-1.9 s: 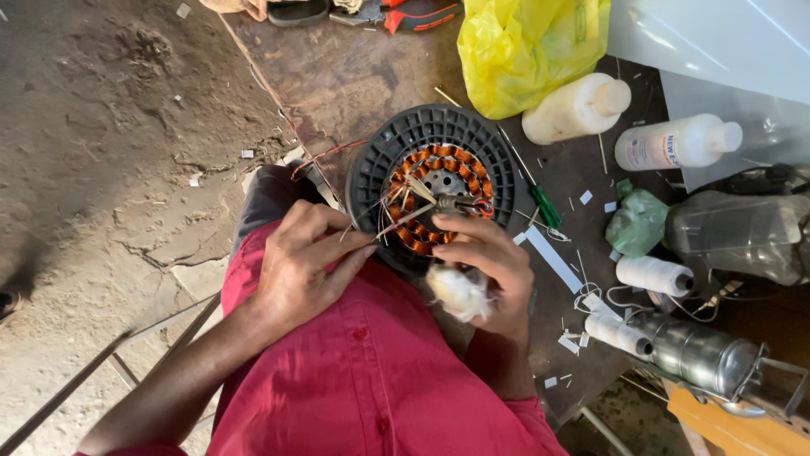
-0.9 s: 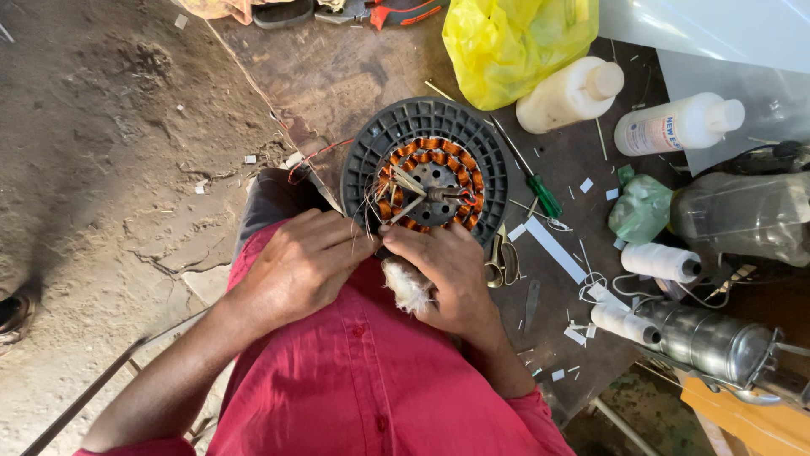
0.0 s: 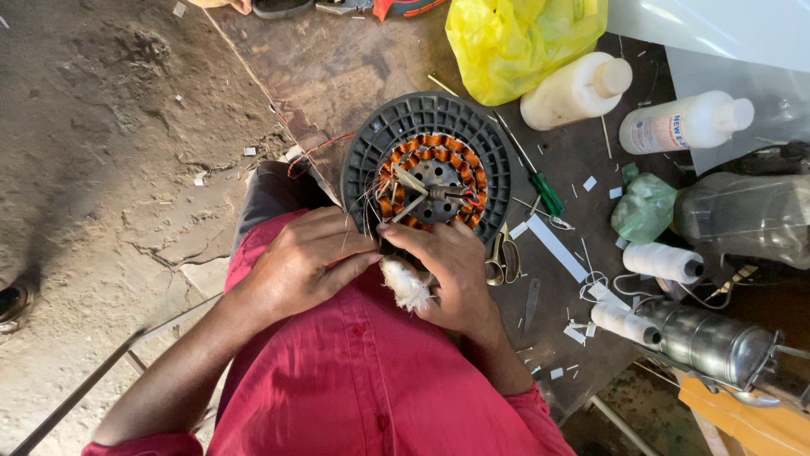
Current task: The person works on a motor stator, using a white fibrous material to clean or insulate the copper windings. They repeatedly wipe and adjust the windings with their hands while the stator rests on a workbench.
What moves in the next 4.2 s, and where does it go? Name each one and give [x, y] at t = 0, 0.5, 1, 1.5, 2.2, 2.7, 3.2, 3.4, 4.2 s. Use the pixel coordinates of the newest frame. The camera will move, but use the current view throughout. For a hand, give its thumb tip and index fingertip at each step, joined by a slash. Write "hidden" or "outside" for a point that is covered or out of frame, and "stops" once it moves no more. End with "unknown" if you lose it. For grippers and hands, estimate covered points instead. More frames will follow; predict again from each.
left hand: [375, 265]/[375, 247] [367, 254]/[369, 251] [354, 254]/[358, 240] [358, 243]/[375, 263] [367, 252]/[363, 250] [356, 240]/[377, 257] [362, 249]/[362, 255] [361, 252]/[357, 252] [363, 260]/[370, 260]
right hand: [396, 289]/[391, 231] [398, 279]/[387, 228] [387, 272]/[383, 225] [389, 275]/[386, 220] [390, 275]/[388, 223] [391, 275]/[388, 223] [393, 283]/[385, 225] [402, 290]/[398, 242] [500, 263]/[511, 246]

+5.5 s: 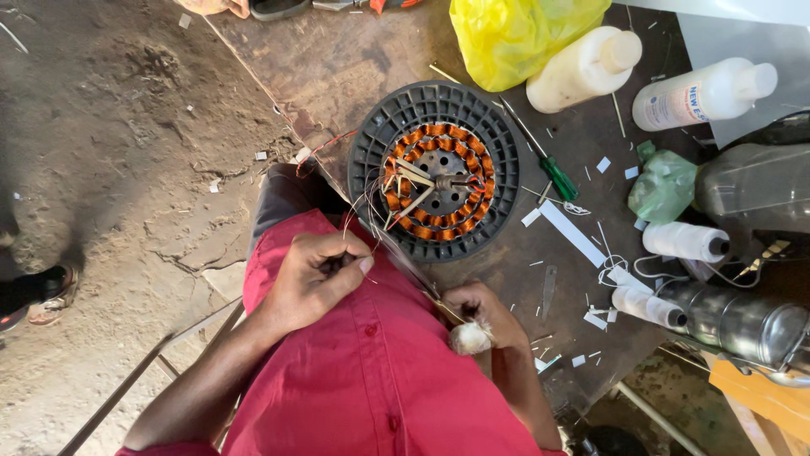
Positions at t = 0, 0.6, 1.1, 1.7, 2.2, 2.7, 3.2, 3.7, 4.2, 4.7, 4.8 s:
brass-handled scissors: [428, 291] [400, 273] [411, 284] [512, 288] [505, 264] [519, 264] stops
left hand: [367, 263]/[365, 268] [365, 268]/[369, 268] [345, 279]/[347, 275] [387, 252]/[384, 222] [381, 244]/[382, 223] [325, 175]/[318, 97] [339, 236]/[334, 191] [321, 219]/[318, 201] [308, 224]/[314, 210] [312, 227]/[312, 214] [307, 220]/[307, 208]
right hand: [447, 332]/[461, 326] [420, 325]/[413, 300] [436, 342]/[427, 306] [504, 317]/[519, 290] [513, 312]/[512, 279] [421, 296]/[482, 241] [482, 231]/[494, 171] [442, 293]/[451, 267] [475, 324]/[464, 266] [463, 294]/[465, 258] [449, 278]/[462, 253]

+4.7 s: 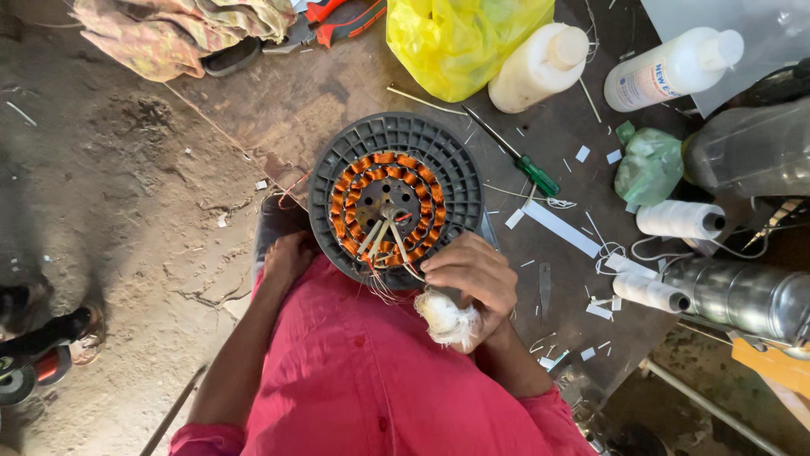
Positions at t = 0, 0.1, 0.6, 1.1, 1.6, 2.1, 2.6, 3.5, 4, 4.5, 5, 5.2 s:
copper-wound motor stator on round black base: [395, 200] [394, 201] [390, 203] [408, 205] [412, 204] [416, 196] [409, 201] [411, 198] [413, 196] [406, 198] [405, 193] [401, 193]
left hand: [314, 250]/[314, 236] [309, 243]/[309, 231] [298, 232]/[298, 216] [357, 257]/[393, 257] [396, 239]/[400, 223] [404, 241]/[409, 227] [406, 253]/[410, 242] [413, 255]/[422, 240] [428, 251]/[439, 239] [422, 249]/[427, 239] [449, 234]/[457, 224] [451, 233]/[458, 222]
right hand: [428, 316]/[431, 278] [414, 302]/[423, 275] [469, 341]/[429, 245] [475, 322]/[457, 257] [411, 340]/[426, 283] [374, 343]/[377, 307] [412, 314]/[427, 280] [409, 335]/[416, 272] [458, 391]/[441, 297] [474, 328]/[442, 265] [492, 323]/[474, 259] [449, 319]/[453, 266]

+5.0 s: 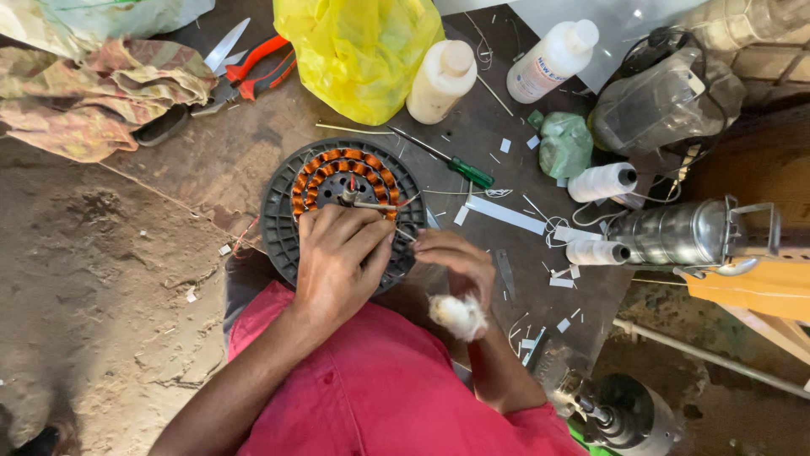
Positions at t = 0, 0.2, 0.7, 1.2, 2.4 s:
copper-wound motor stator on round black base: [343, 215] [339, 217] [338, 224] [338, 220] [321, 228]
right hand: [445, 305]/[419, 256] [409, 315]/[403, 268] [406, 328]/[396, 237] [456, 304]/[425, 233] [498, 269]/[425, 220]

